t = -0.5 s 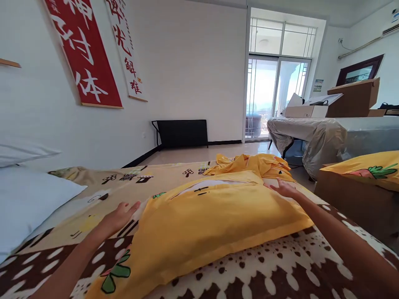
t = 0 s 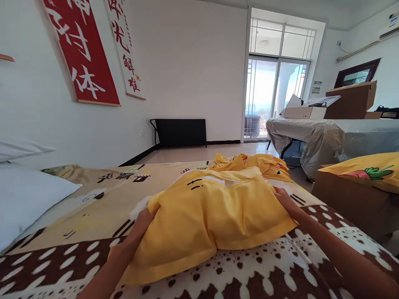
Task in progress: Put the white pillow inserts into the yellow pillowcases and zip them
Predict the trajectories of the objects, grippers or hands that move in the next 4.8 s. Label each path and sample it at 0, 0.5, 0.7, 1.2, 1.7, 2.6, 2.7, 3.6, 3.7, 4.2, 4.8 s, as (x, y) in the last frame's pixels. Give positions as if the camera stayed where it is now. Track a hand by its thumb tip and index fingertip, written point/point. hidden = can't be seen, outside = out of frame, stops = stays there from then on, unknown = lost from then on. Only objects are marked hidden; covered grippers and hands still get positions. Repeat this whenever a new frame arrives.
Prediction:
yellow pillowcase: (212, 218) (211, 240) (214, 239) (215, 241) (213, 246) (219, 225) (221, 225) (216, 216) (216, 218) stops
white pillow insert: (209, 178) (204, 202) (204, 202) (204, 202) (204, 202) (204, 202) (204, 202) (199, 208) (199, 210) stops
left hand: (162, 205)/(159, 212) (143, 225)/(140, 224) (206, 205)/(207, 201) (167, 211)/(160, 218) (171, 206)/(162, 218) (235, 217)/(235, 216) (234, 216)/(235, 216) (255, 198)/(258, 188) (255, 198)/(259, 191) (254, 198)/(258, 194) (254, 194)/(257, 186)
right hand: (267, 186)/(264, 190) (279, 203)/(276, 197) (224, 211)/(219, 202) (246, 195)/(255, 200) (243, 195)/(252, 200) (253, 191)/(245, 187) (254, 190)/(246, 184) (259, 183)/(251, 178) (260, 183)/(252, 178) (259, 182)/(252, 177) (263, 181)/(256, 174)

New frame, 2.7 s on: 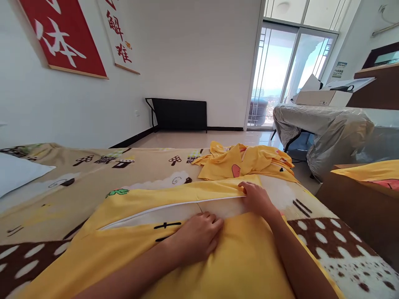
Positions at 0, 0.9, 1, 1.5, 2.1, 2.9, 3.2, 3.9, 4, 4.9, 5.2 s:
yellow pillowcase: (199, 241) (193, 230) (192, 231) (190, 233) (193, 233) (192, 230) (191, 232) (193, 233) stops
white pillow insert: (175, 214) (156, 233) (156, 234) (152, 238) (154, 236) (151, 240) (153, 240) (150, 244) (150, 244) (156, 238) (159, 236)
left hand: (214, 236)/(217, 235) (247, 211)/(253, 197) (247, 212)/(254, 201) (245, 210)/(252, 204) (246, 205)/(251, 193) (246, 204)/(248, 200) (247, 206)/(250, 201) unknown
right hand: (248, 197)/(238, 187) (255, 190)/(245, 183) (256, 190)/(246, 182) (255, 189)/(247, 181) (260, 188)/(252, 177) (258, 184)/(252, 173) (262, 185)/(255, 176) (260, 188)/(252, 177) (261, 188)/(253, 176) (260, 187)/(252, 181) (261, 185)/(253, 179)

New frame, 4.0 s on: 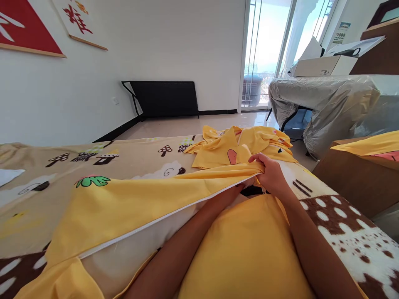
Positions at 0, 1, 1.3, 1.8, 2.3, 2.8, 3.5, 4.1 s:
right hand: (260, 174)/(250, 162) (258, 173)/(249, 167) (259, 172)/(250, 166) (259, 170)/(250, 165) (255, 173)/(247, 167) (254, 176)/(243, 167) (259, 172)/(248, 167) (258, 172)/(250, 169)

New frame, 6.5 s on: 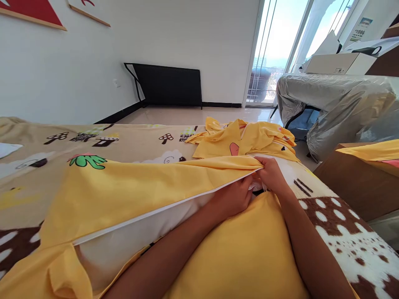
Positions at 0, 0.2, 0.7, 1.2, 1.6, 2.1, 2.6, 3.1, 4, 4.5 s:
yellow pillowcase: (187, 220) (187, 220) (187, 221) (187, 221) (187, 222) (184, 222) (184, 224) (183, 224) (181, 226) (184, 224)
left hand: (251, 188)/(254, 177) (247, 185)/(256, 177) (247, 184)/(252, 182) (245, 179)/(251, 172) (247, 178)/(250, 170) (248, 174)/(249, 171) (244, 173)/(245, 167) (241, 172)/(242, 165) (236, 170)/(240, 164) (239, 172)/(243, 166)
right hand: (256, 171)/(250, 171) (257, 170)/(252, 171) (258, 168)/(255, 170) (252, 172)/(250, 174) (252, 172)/(249, 174) (244, 172)/(238, 174) (241, 174)/(235, 174) (242, 170)/(238, 172) (241, 174)/(241, 180) (246, 171)/(250, 176)

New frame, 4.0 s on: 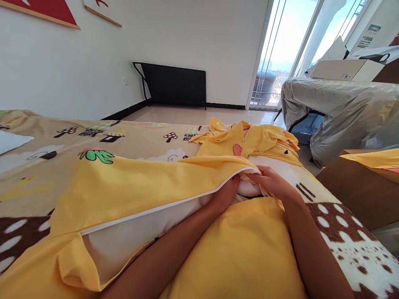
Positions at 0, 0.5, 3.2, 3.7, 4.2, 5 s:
yellow pillowcase: (184, 223) (187, 221) hidden hidden hidden outside
right hand: (244, 175)/(244, 180) (250, 172)/(253, 177) (299, 12)/(287, 33) outside/(293, 42) unknown

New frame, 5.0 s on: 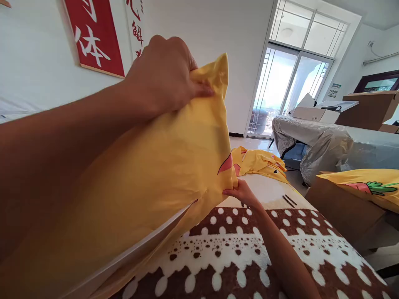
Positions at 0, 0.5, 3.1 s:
yellow pillowcase: (147, 179) (169, 175) (165, 200)
white pillow insert: (137, 247) (162, 233) (183, 236)
left hand: (216, 89)/(191, 93) (241, 107)/(216, 104) (203, 156)/(175, 157)
right hand: (223, 193)/(222, 187) (239, 204)/(234, 197) (251, 182)/(248, 181)

